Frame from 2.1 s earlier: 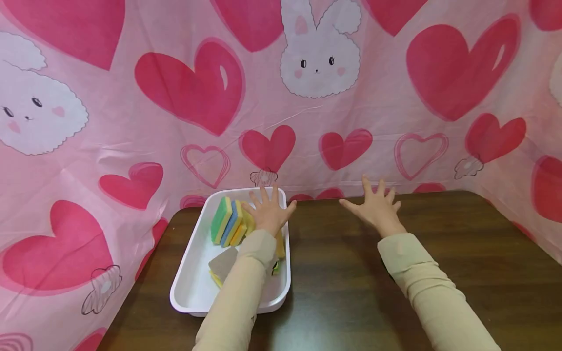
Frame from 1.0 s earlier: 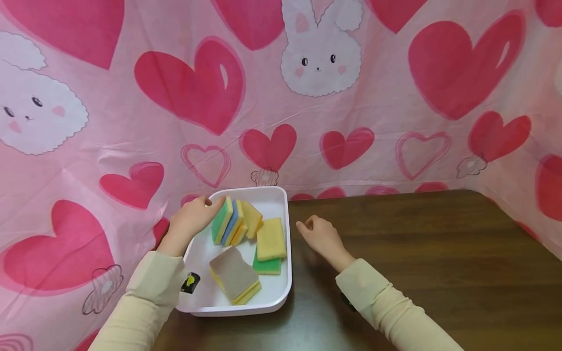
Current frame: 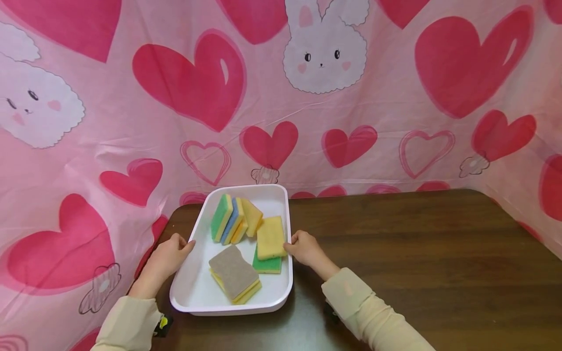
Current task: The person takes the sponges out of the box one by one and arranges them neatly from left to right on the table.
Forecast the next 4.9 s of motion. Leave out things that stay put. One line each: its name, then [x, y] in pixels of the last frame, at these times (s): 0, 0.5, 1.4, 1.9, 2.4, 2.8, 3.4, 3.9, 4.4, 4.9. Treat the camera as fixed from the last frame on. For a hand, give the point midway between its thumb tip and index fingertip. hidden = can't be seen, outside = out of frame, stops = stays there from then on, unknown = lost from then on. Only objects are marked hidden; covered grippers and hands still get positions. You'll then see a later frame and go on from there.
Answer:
white plastic tray: [235, 250] [240, 250] [259, 253] [278, 255] [296, 256] [308, 258] [323, 260] [331, 262] stops
yellow sponge: [270, 237] [274, 238] [293, 241] [309, 245] [325, 246] [336, 247] [349, 249] [357, 251] stops
green-topped sponge: [267, 262] [271, 264] [289, 268] [305, 272] [323, 273] [332, 275] [345, 276] [352, 277] stops
left hand: [185, 250] [191, 256] [210, 258] [226, 259] [242, 264] [254, 264] [267, 264] [274, 265] stops
right hand: [287, 250] [293, 252] [309, 256] [326, 259] [344, 261] [356, 263] [371, 264] [381, 264] [385, 264] [390, 266]

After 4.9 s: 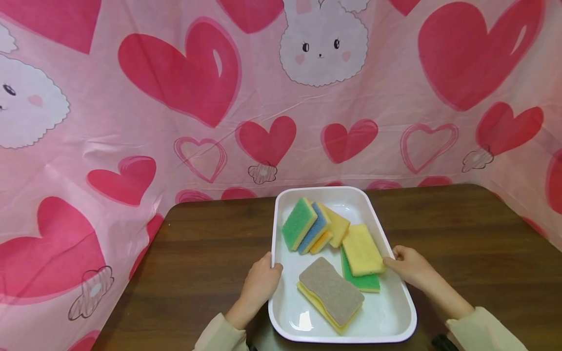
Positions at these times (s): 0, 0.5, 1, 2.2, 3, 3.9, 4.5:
yellow sponge: [363, 250] [362, 250] [362, 250] [360, 247] [359, 245] [361, 241] [361, 235]
green-topped sponge: [360, 280] [355, 266] stops
right hand: [392, 264] [392, 253] [371, 249] [354, 270] [358, 267] [362, 257] [370, 251]

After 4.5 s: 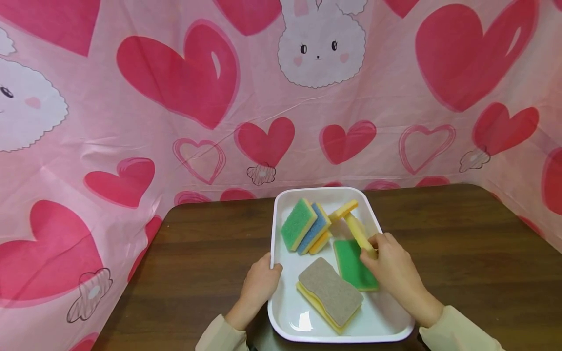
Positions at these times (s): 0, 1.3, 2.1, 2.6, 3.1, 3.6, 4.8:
yellow sponge: [360, 235] [371, 229] [395, 204] [401, 201] [398, 209] [398, 213] [394, 220]
right hand: [369, 251] [391, 239] [421, 214] [428, 209] [426, 219] [424, 227] [415, 237]

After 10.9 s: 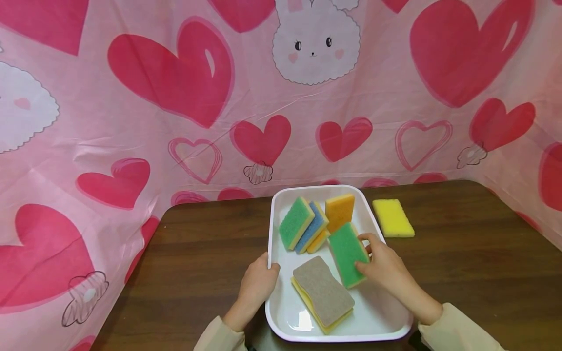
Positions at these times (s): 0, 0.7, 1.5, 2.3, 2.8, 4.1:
green-topped sponge: [349, 254] [361, 237] [379, 221] [402, 209] [412, 206] [426, 211]
right hand: [360, 254] [375, 239] [395, 225] [419, 211] [430, 209] [448, 215]

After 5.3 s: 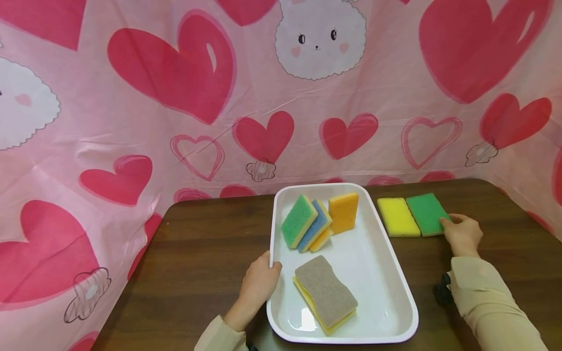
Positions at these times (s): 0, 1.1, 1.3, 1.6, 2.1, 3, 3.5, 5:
right hand: [453, 218] [451, 224] [451, 224] [451, 224] [452, 221] [430, 198] [388, 226] [341, 292]

